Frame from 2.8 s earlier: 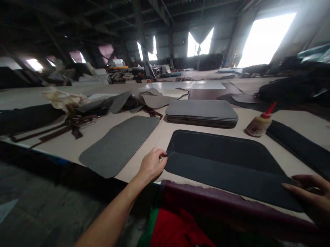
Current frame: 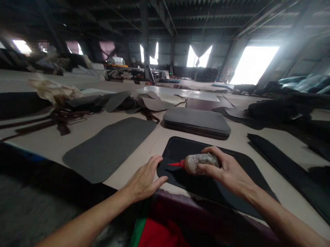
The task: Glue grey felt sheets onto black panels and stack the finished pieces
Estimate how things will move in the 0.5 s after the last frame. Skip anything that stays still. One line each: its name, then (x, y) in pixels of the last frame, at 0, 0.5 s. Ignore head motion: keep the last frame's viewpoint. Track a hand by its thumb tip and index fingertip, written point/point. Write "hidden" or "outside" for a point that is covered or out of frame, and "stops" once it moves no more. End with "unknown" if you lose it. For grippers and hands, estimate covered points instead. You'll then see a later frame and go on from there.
glue bottle with red nozzle: (199, 164) (185, 164)
right hand: (201, 164)/(202, 156) (186, 167)/(189, 161)

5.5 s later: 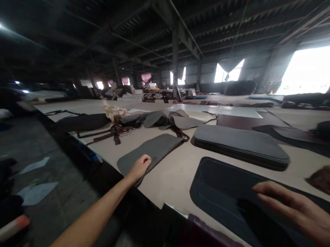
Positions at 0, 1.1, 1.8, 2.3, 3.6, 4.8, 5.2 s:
grey felt sheet: hidden hidden (145, 169) (147, 164) (198, 176) hidden hidden
grey felt sheet: (151, 152) (153, 152) (146, 144) (114, 120) (173, 141) stops
left hand: (151, 160)/(151, 162) (157, 166)/(156, 169) (129, 136)/(130, 139) (86, 100)/(83, 101) (164, 138)/(165, 145) unknown

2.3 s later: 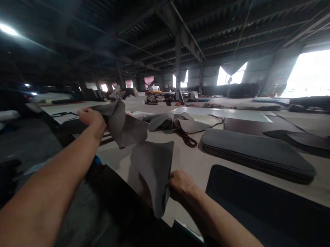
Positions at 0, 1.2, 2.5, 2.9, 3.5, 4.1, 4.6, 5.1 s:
grey felt sheet: (154, 172) (219, 194) hidden hidden (272, 183) (263, 220) (246, 208) (258, 220)
grey felt sheet: (120, 123) (155, 153) stops
left hand: (92, 103)/(89, 104) (174, 145)/(174, 152) unknown
right hand: (172, 184)/(171, 187) (285, 180)/(273, 164) unknown

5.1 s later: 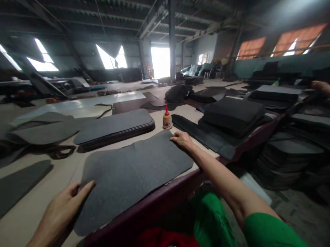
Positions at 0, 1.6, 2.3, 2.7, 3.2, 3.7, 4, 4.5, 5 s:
grey felt sheet: (131, 177) (149, 169) (151, 167) (149, 168) (143, 167) (145, 166) (146, 167) (140, 167) (140, 167)
left hand: (96, 179)/(92, 185) (88, 189)/(85, 181) (89, 188)/(87, 181) (88, 191)/(96, 183) (123, 178)/(125, 175) (136, 181)/(136, 172) (138, 187)/(137, 173) (140, 193)/(136, 172) (139, 191)/(134, 170)
right hand: (171, 138)/(175, 139) (174, 137)/(178, 138) (175, 137)/(178, 138) (174, 139)/(177, 139) (174, 139)/(176, 139) (175, 136)/(177, 137) (174, 138)/(176, 136) (145, 160)/(145, 150) (143, 175)/(154, 154)

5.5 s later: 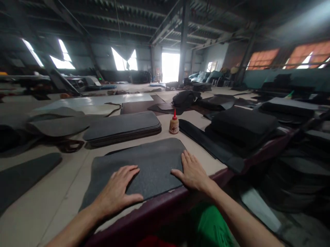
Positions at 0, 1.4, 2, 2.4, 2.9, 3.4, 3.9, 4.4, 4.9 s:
grey felt sheet: (147, 172) (142, 175) stops
left hand: (141, 196)/(139, 171) (143, 203)/(143, 172) (143, 202)/(143, 173) (142, 203)/(142, 173) (144, 203)/(142, 173) (120, 168)/(119, 158) (119, 169)/(114, 159) stops
right hand: (172, 170)/(183, 154) (145, 144)/(144, 145) (144, 146)/(146, 147) (144, 142)/(145, 141) (163, 162)/(170, 149) (147, 158)/(154, 147) (166, 147)/(178, 140) (146, 154)/(158, 142) (176, 160)/(188, 149)

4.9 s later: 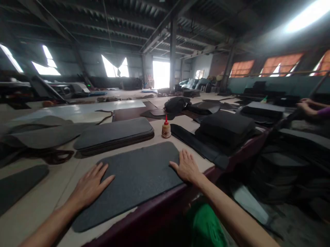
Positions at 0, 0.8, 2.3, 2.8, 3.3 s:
grey felt sheet: (137, 178) (137, 178) (137, 178) (146, 184) hidden
left hand: (110, 177)/(107, 166) (112, 197)/(114, 183) outside/(110, 224) outside/(102, 230) (64, 178)/(75, 179)
right hand: (169, 162)/(180, 151) (141, 175)/(151, 158) (177, 213)/(164, 193) (193, 186)/(183, 184) (173, 139)/(170, 139)

